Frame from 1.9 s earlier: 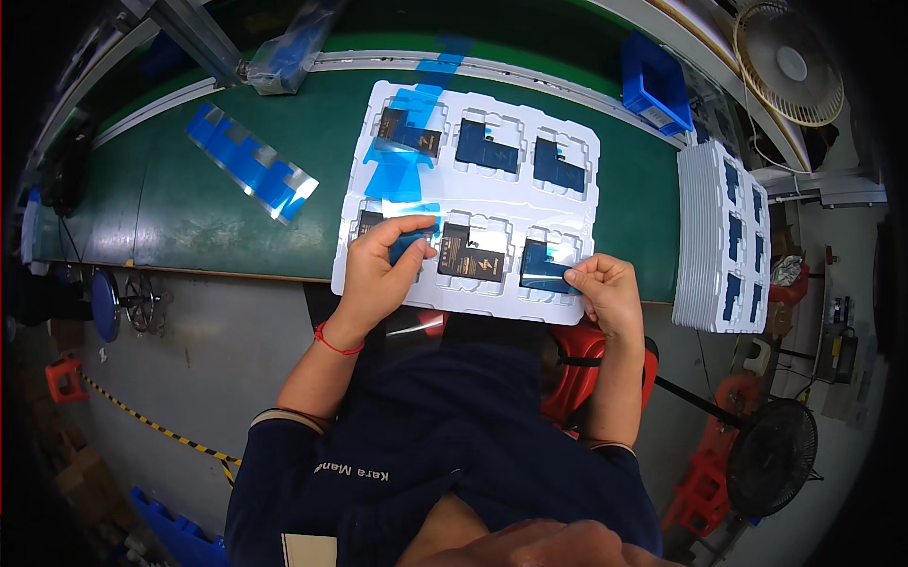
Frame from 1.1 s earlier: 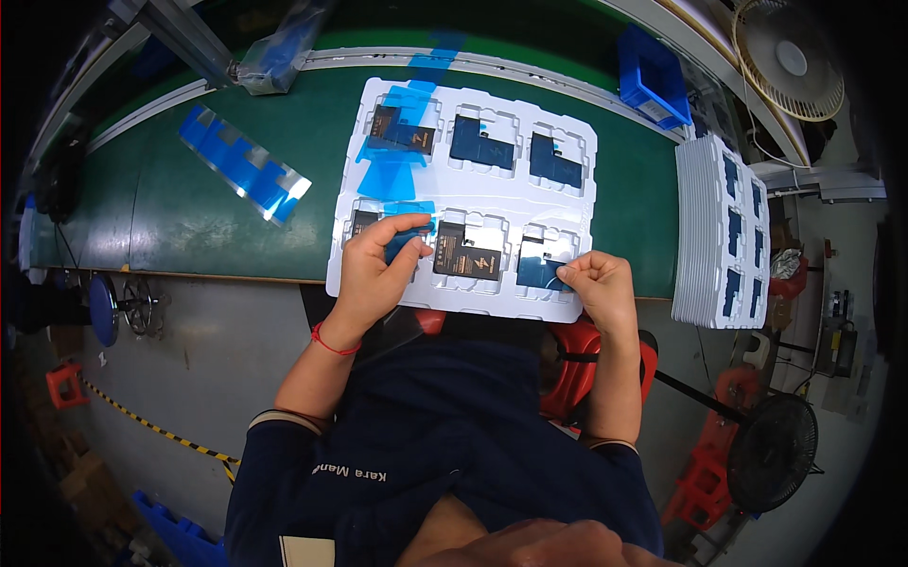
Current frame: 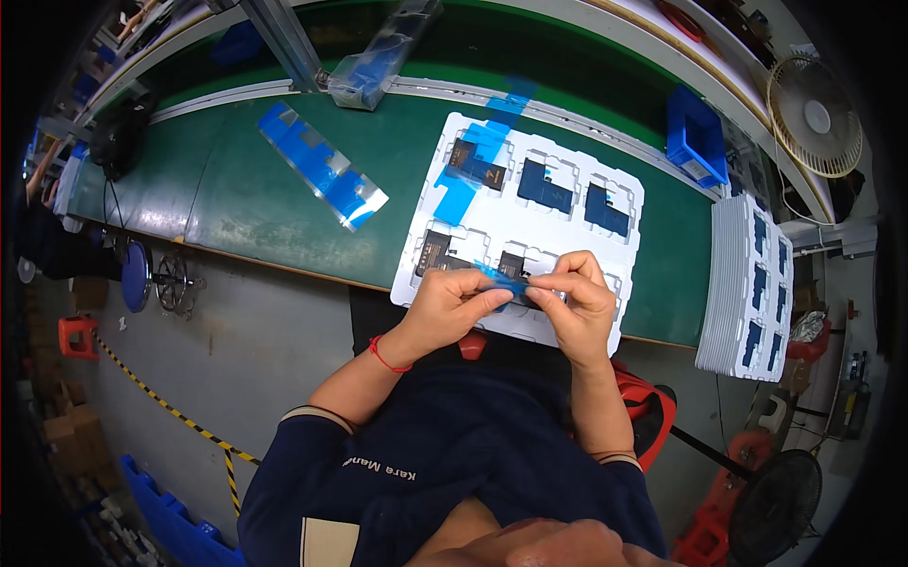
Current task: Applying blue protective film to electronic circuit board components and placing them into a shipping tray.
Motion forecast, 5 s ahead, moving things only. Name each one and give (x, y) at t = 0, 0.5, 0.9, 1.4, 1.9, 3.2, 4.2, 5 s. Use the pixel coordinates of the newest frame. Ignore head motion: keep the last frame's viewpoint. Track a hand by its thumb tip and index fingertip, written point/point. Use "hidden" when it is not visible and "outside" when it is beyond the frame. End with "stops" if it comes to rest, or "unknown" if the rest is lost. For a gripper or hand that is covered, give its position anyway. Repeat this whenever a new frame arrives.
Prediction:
short clear film backing strip: (497, 279) (497, 257) (468, 248) (461, 248) (462, 248) (473, 275) (414, 350) (420, 331)
blue protective film piece: (511, 286) (530, 285) (524, 275) (526, 283) (526, 285) hidden hidden hidden
blue protective film piece: hidden (499, 250) (469, 243) (463, 243) (464, 243) (472, 271) (444, 287) (455, 265)
left hand: (499, 298)/(500, 297) (505, 288)/(499, 274) (475, 274)/(479, 261) (461, 269)/(471, 250) (462, 268)/(472, 252) (466, 294)/(461, 226) (437, 283)/(449, 282) (408, 279)/(421, 244)
right hand: (531, 293)/(536, 278) (537, 294)/(557, 242) (553, 282)/(559, 284) (548, 291)/(554, 297) (546, 291)/(553, 299) (488, 293)/(488, 275) (479, 286)/(479, 275) (482, 267)/(487, 274)

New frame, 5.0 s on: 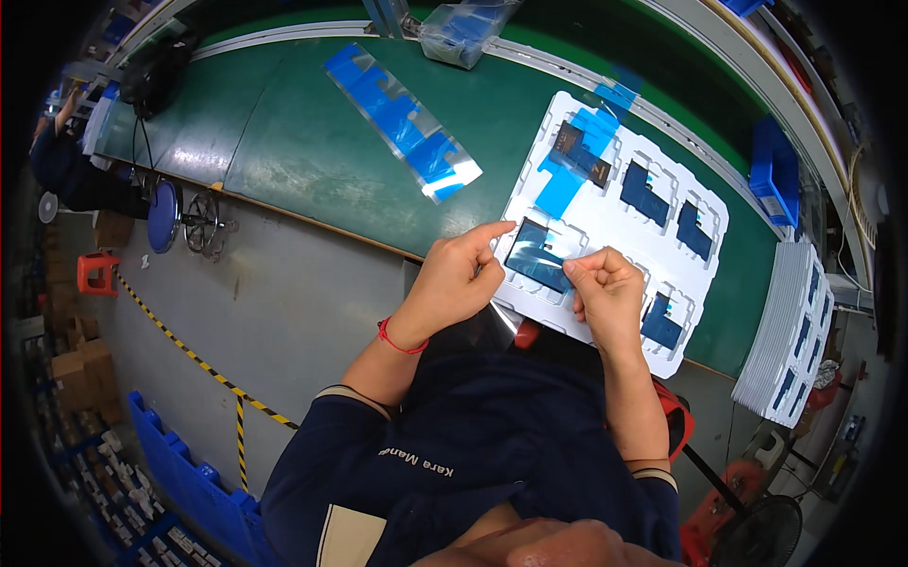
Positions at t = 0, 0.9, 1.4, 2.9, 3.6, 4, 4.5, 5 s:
long strip of blue films: (586, 145) (586, 145) (586, 145) (593, 102) (572, 228) (477, 155) (496, 143) (452, 127)
short clear film backing strip: (495, 323) (534, 318) (559, 314) hidden hidden hidden hidden hidden
blue protective film piece: hidden hidden hidden hidden (577, 281) (676, 278) (567, 200) (585, 154)
left hand: (490, 264)/(508, 228) (503, 263)/(524, 245) (552, 303)/(563, 280) (539, 170)/(542, 145) (567, 281)/(586, 250) (532, 239)/(516, 215) (512, 214)/(511, 207) (472, 192)/(476, 164)
right hand: (568, 264)/(573, 273) (561, 265)/(568, 270) (518, 361)/(550, 305) (615, 390)/(613, 385) (596, 280)/(603, 268) (664, 271)/(691, 234) (598, 212)/(603, 213) (606, 163)/(611, 170)

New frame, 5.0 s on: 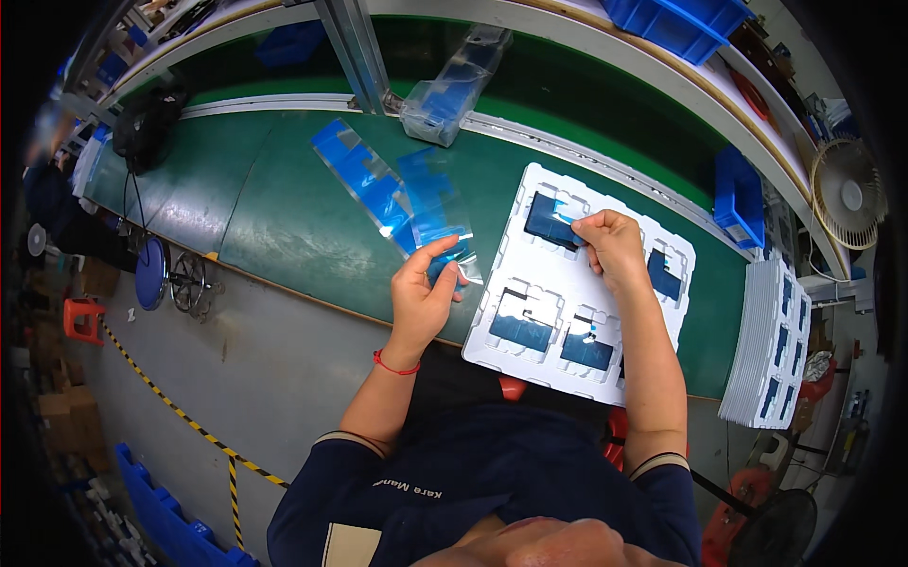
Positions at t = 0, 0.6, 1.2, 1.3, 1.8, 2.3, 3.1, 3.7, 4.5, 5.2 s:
white tray of six components: (589, 283) (589, 283) (589, 283) (589, 283) (589, 283) (578, 277) (708, 308) (774, 360) (771, 349) (759, 356)
stack of white trays: (769, 342) (769, 342) (769, 342) (769, 342) (769, 342) (769, 342) (769, 342) (769, 342) (769, 342) (751, 362)
small blue plastic bin: (739, 198) (739, 198) (739, 198) (739, 198) (739, 198) (739, 198) (739, 198) (740, 206) (715, 175) (715, 175)
long strip of blue films: (433, 206) (433, 205) (431, 203) (428, 208) (356, 184) (346, 178) stops
left hand: (454, 265)/(456, 239) (454, 266)/(456, 242) (454, 266)/(456, 242) (454, 263)/(454, 240) (353, 196)/(284, 155) (397, 224)/(370, 195) (619, 271)/(622, 230) (721, 232)/(731, 208) (756, 247)/(756, 227) (735, 290)/(739, 278)
right hand: (575, 224)/(580, 230) (572, 224)/(579, 230) (569, 232)/(576, 231) (568, 233)/(581, 218) (667, 291)/(680, 285) (640, 364)/(659, 356) (733, 403)/(733, 376) (751, 415)/(751, 416) (751, 413)/(757, 424) (740, 435)/(760, 423)

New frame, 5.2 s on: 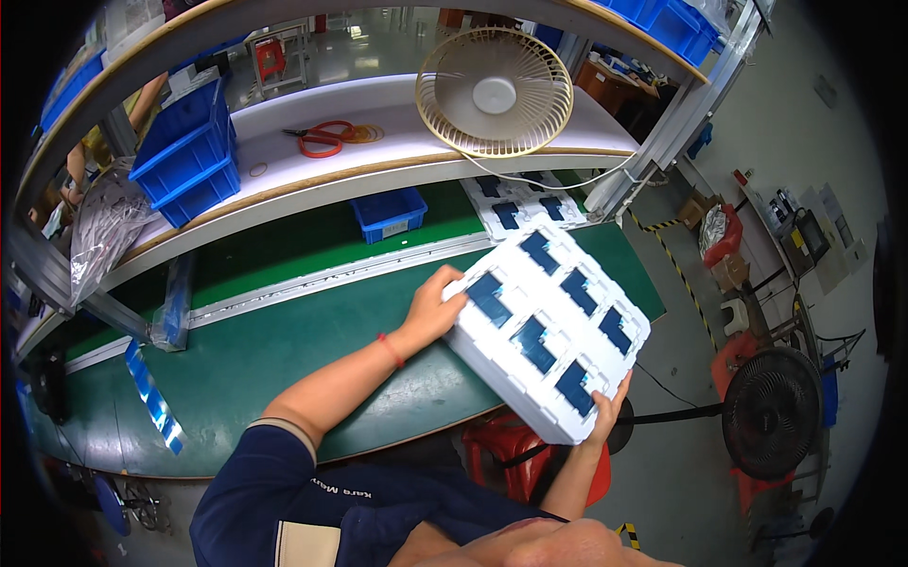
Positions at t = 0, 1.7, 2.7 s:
white tray of six components: (553, 319) (384, 341) hidden
stack of white trays: (542, 335) (367, 359) (361, 374)
white tray of four components: (522, 200) (513, 296) (340, 361)
left hand: (460, 295)/(462, 279) (280, 422)/(275, 392) (287, 397)/(270, 353)
right hand: (596, 397)/(625, 363) (564, 391)/(568, 368) (459, 436)/(460, 417)

